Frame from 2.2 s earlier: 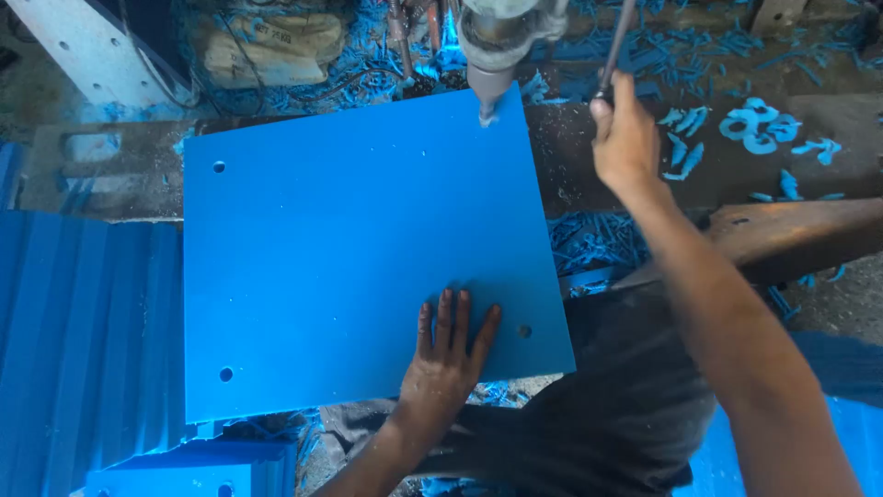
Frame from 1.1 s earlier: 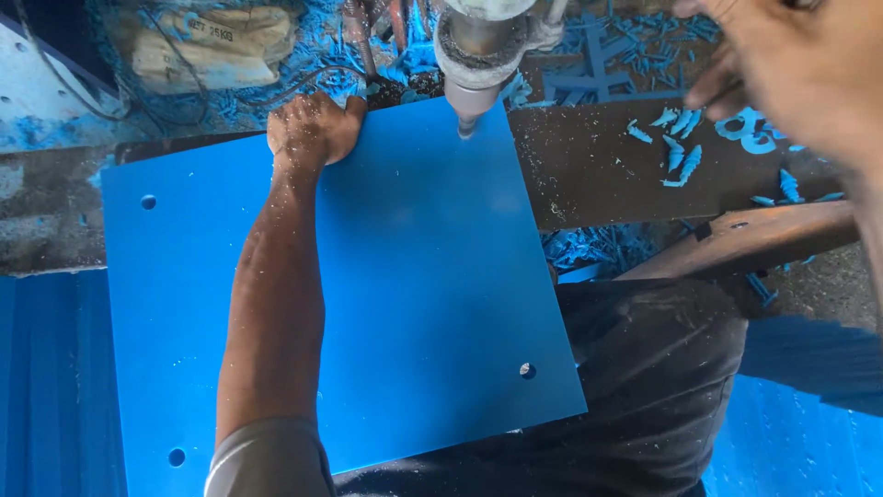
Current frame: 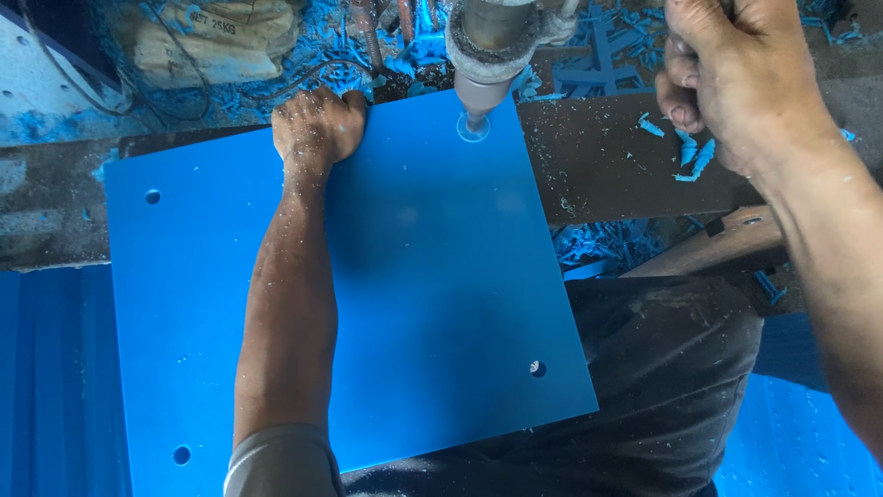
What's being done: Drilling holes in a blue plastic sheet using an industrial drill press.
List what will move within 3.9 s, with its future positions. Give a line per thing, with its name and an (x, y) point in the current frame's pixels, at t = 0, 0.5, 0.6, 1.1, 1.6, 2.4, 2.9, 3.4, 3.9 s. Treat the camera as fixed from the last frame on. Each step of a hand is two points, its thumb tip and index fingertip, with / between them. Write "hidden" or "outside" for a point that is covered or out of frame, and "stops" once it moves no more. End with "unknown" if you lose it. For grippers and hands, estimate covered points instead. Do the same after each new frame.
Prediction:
metal drill press feed handle: (720, 17) (724, 14) (724, 14) (709, 10) (700, 6) (693, 7) (686, 7) (678, 13) (666, 12)
right hand: outside/(693, 46) outside/(683, 45) outside/(687, 46) outside/(666, 40) outside/(660, 52) outside/(654, 33) outside/(642, 33) outside/(643, 34) outside/(651, 27)

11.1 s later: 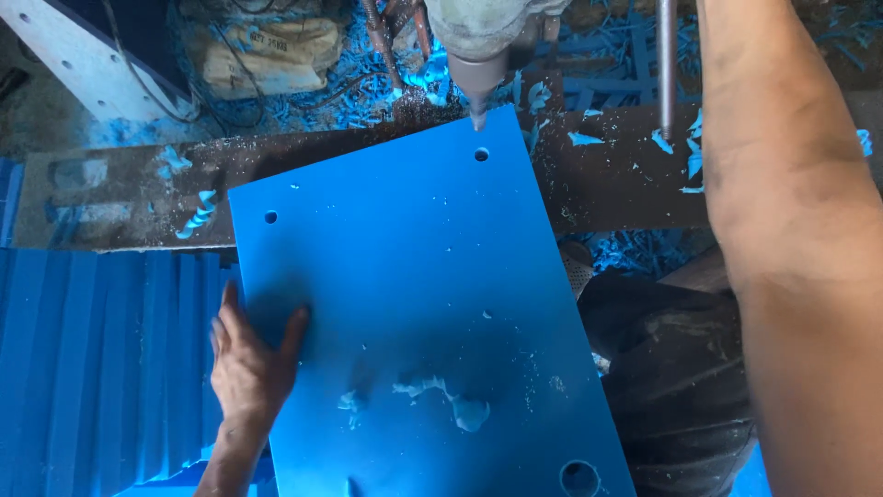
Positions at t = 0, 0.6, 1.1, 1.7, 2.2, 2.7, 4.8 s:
blue plastic sheet with corner holes: (421, 338) (401, 330) (394, 313) (396, 292) (395, 283) (390, 276) (402, 284)
metal drill press feed handle: hidden hidden (681, 41) outside (812, 66) hidden outside
left hand: (304, 318)/(235, 298) (382, 123)/(358, 126) (364, 77)/(343, 97) (371, 57)/(349, 95) (364, 58)/(342, 87) (367, 59)/(346, 92) (383, 73)/(361, 102)

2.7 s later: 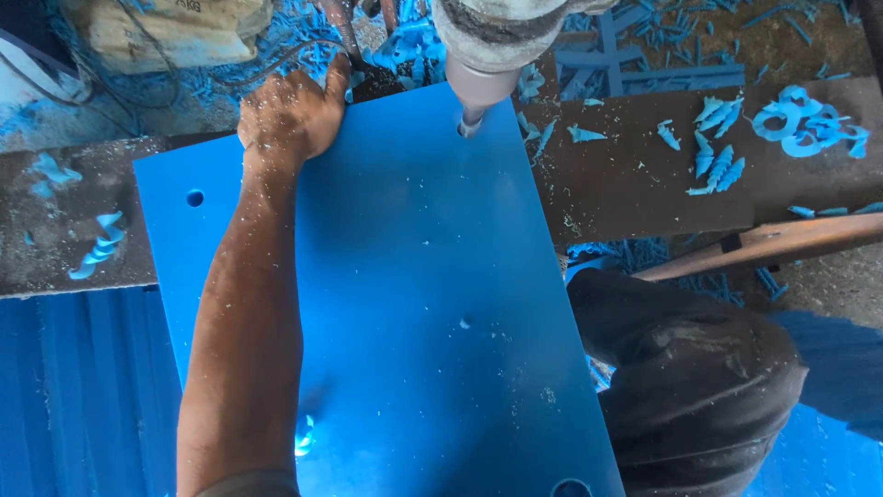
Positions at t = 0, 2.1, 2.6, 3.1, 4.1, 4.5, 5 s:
blue plastic sheet with corner holes: (382, 331) (397, 337) (400, 332) (400, 326) (399, 330) stops
metal drill press feed handle: hidden outside (827, 24) (848, 25) (811, 11) (792, 12) (786, 10)
left hand: (340, 60)/(308, 98) (363, 80)/(330, 113) (349, 80)/(328, 101) (351, 78)/(330, 98) (348, 80)/(328, 101) (348, 79)/(327, 102) (347, 78)/(321, 91)
right hand: (467, 53)/(481, 22) (867, 8)/outside (755, 2)/(756, 40) outside/(781, 65) outside/(753, 40) outside/(742, 38) outside/(735, 28)

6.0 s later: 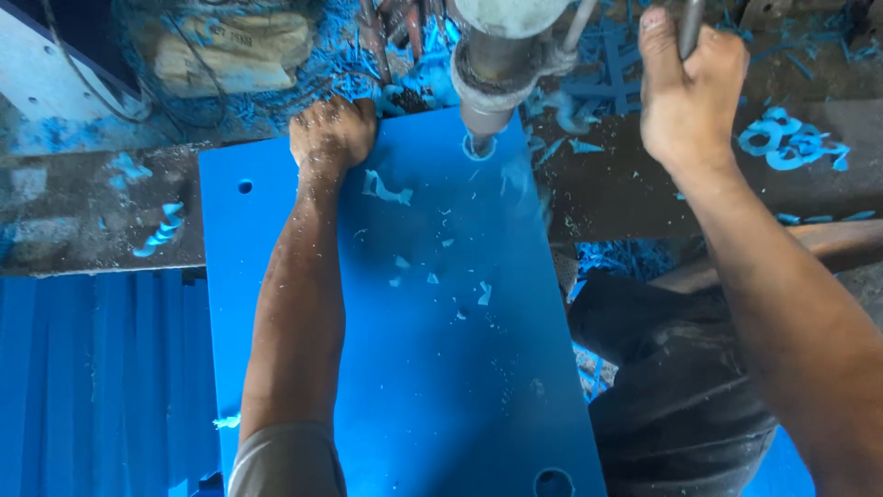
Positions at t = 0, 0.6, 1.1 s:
right hand: (654, 14)/(666, 82) (655, 14)/(658, 57) (655, 5)/(660, 48)

